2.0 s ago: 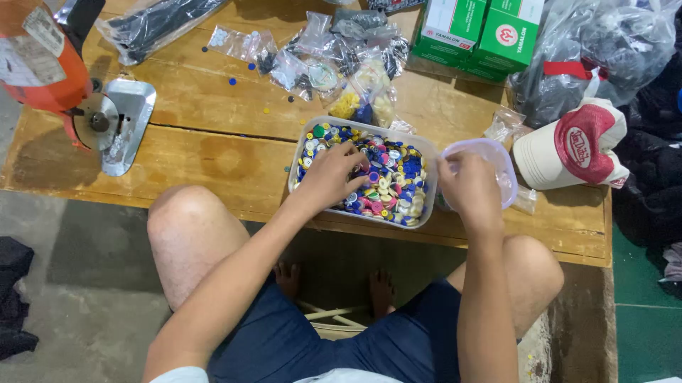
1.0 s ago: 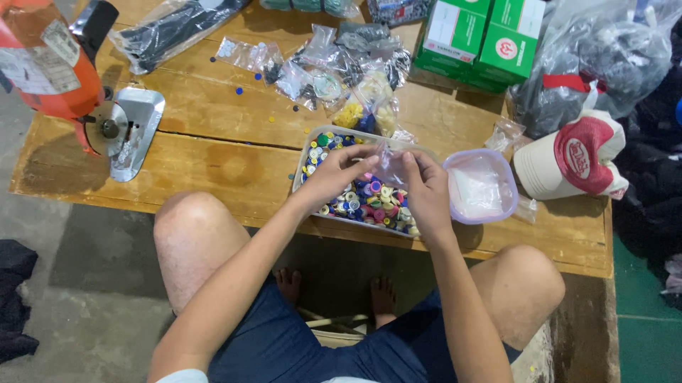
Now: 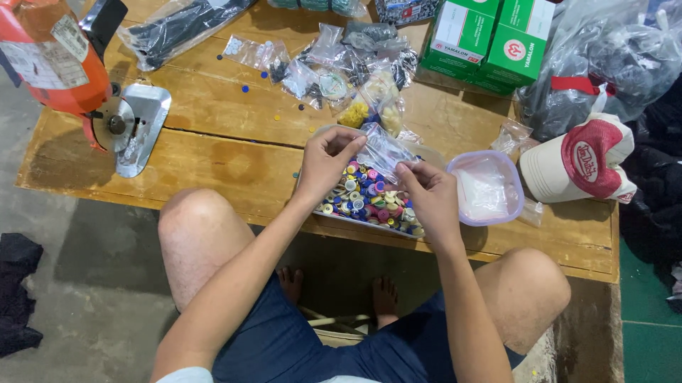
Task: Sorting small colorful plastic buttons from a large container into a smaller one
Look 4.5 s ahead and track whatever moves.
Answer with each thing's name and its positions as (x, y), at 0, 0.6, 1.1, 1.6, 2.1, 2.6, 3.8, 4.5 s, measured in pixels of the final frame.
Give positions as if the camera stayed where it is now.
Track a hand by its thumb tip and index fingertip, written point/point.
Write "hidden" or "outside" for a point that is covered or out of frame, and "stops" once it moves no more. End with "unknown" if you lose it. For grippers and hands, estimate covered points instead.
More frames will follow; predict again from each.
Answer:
small clear plastic zip bag: (384, 152) (403, 169) (399, 178) (377, 180) (386, 176) (389, 165) (367, 176) (356, 166)
left hand: (365, 139)/(363, 133) (380, 158)/(385, 151) (383, 167)/(390, 159) (387, 182)/(397, 168) (382, 176)/(390, 170) (375, 163)/(369, 161) (389, 186)/(390, 172) (370, 175)/(355, 172)
right hand: (395, 165)/(394, 162) (418, 159)/(402, 152) (393, 175)/(400, 176) (390, 181)/(393, 170) (394, 175)/(395, 170) (406, 166)/(409, 168) (373, 190)/(372, 168) (377, 195)/(375, 177)

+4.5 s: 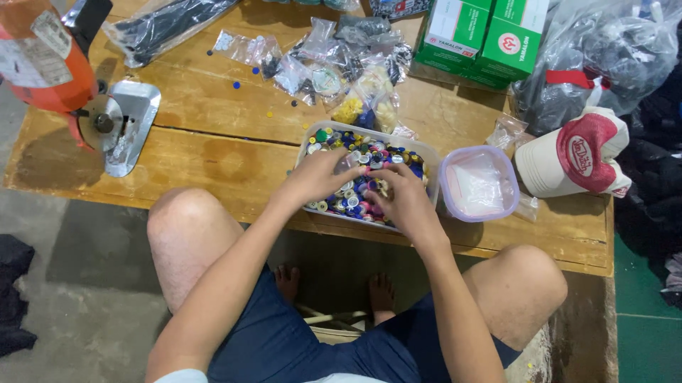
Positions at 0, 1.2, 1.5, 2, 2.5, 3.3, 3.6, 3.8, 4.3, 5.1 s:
small clear plastic zip bag: (350, 164) (359, 172) (359, 173) (366, 175) (367, 168) (366, 169) (366, 170) (361, 153) (364, 172) (359, 166)
cream plastic button: hidden hidden hidden (388, 173) (390, 164) (383, 168) (375, 169) hidden hidden hidden
left hand: (364, 173)/(349, 169) (373, 186)/(368, 162) (371, 192)/(370, 163) (373, 193)/(376, 164) (377, 185)/(379, 154) (380, 187)/(379, 153) (382, 186)/(382, 153) (376, 165)/(375, 143) (366, 194)/(368, 166) (372, 179)/(376, 165)
right hand: (372, 193)/(369, 175) (388, 199)/(381, 192) (388, 185)/(386, 181) (393, 172)/(392, 159) (396, 166)/(394, 153) (382, 171)/(385, 158) (380, 170)/(384, 156) (398, 161)/(396, 152) (384, 193)/(379, 188) (383, 175)/(378, 170)

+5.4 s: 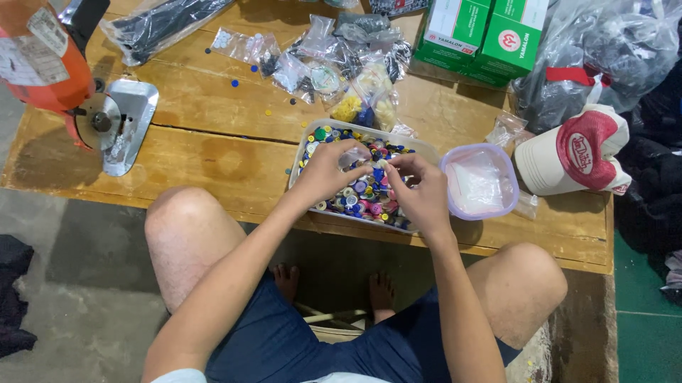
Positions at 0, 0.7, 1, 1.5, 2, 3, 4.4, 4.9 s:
small clear plastic zip bag: (355, 157) (360, 173) (358, 153) (339, 145) (337, 171) (332, 178) (356, 176) (356, 174)
left hand: (371, 167)/(372, 155) (374, 185)/(384, 158) (364, 143)/(378, 143) (355, 151)/(350, 144) (332, 191)/(342, 167) (335, 184)/(343, 179) (375, 194)/(372, 170) (377, 184)/(381, 162)
right hand: (385, 168)/(386, 163) (371, 172)/(369, 166) (381, 166)/(378, 157) (357, 200)/(350, 188) (378, 174)/(375, 166) (395, 186)/(383, 181) (365, 175)/(358, 164) (361, 177)/(359, 173)

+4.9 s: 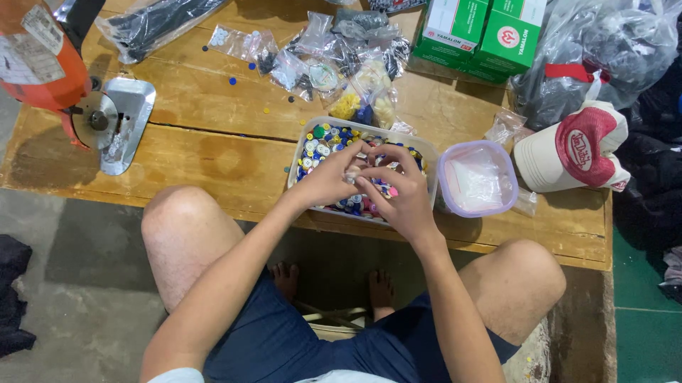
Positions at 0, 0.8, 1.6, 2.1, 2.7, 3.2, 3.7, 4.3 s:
small clear plastic zip bag: (356, 172) (357, 178) (368, 188) (358, 172) (363, 177) (355, 161) stops
few cream plastic buttons: hidden hidden hidden hidden (380, 190) (376, 168) (384, 165) (379, 162)
left hand: (376, 182)/(381, 160) (361, 202)/(365, 169) (370, 200)/(379, 183) (366, 178)/(371, 167) (369, 185)/(374, 179) (373, 168)/(375, 160) (369, 164)/(373, 151) (377, 161)/(380, 153)
right hand: (360, 175)/(359, 172) (375, 187)/(373, 182) (386, 197)/(383, 184) (386, 200)/(383, 190) (386, 193)/(381, 189) (379, 177)/(377, 161) (387, 170)/(390, 150) (380, 172)/(380, 163)

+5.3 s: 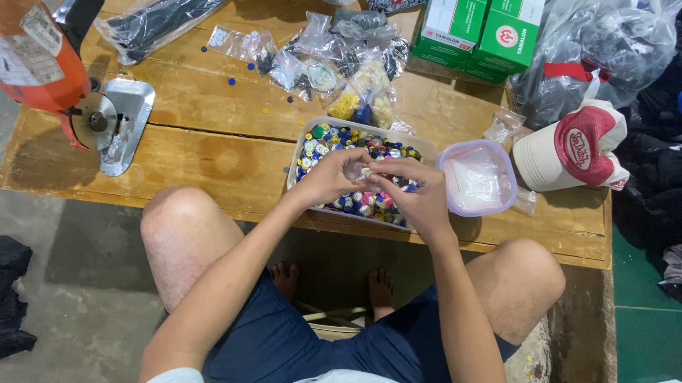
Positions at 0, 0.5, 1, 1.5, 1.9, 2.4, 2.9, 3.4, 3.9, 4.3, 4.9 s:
small clear plastic zip bag: (356, 170) (359, 173) (375, 164) (377, 161) (375, 155) (375, 150) (385, 149) (384, 149) (374, 169) (354, 146) (324, 113)
left hand: (380, 189)/(377, 173) (379, 194)/(377, 166) (379, 187)/(386, 166) (368, 180)/(377, 157) (371, 168)/(373, 151) (365, 160)/(370, 143) (368, 156)/(370, 138) (360, 145)/(366, 138) (376, 187)/(384, 152) (364, 164)/(366, 148) (335, 115)/(336, 122)
right hand: (371, 176)/(369, 168) (370, 178)/(364, 163) (398, 153)/(395, 159) (387, 164)/(388, 168) (395, 156)/(394, 159) (384, 168)/(380, 157) (398, 166)/(382, 150) (399, 167)/(386, 148) (383, 176)/(381, 173) (391, 165)/(391, 158) (361, 182)/(355, 171)

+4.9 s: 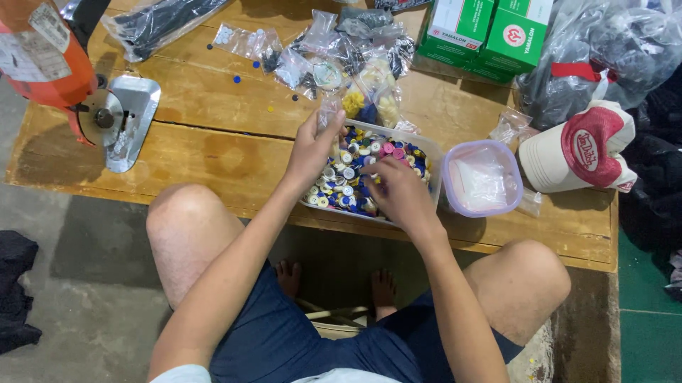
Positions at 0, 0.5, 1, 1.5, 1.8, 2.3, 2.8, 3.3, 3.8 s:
small clear plastic zip bag: (329, 112) (325, 127) (348, 152) (340, 139) (346, 143) (347, 157) (348, 144) (346, 151) (337, 135)
left hand: (341, 114)/(342, 121) (318, 104)/(333, 110) (350, 164)/(343, 158) (351, 142)/(346, 134) (359, 148)/(361, 146) (349, 171)/(348, 155) (363, 151)/(355, 149) (359, 158)/(356, 144) (345, 141)/(348, 142)
right hand: (366, 181)/(360, 170) (383, 185)/(379, 181) (403, 185)/(401, 163) (392, 176)/(376, 153) (387, 170)/(378, 154) (380, 184)/(375, 174) (387, 171)/(381, 153) (380, 169)/(376, 159) (401, 177)/(392, 156)

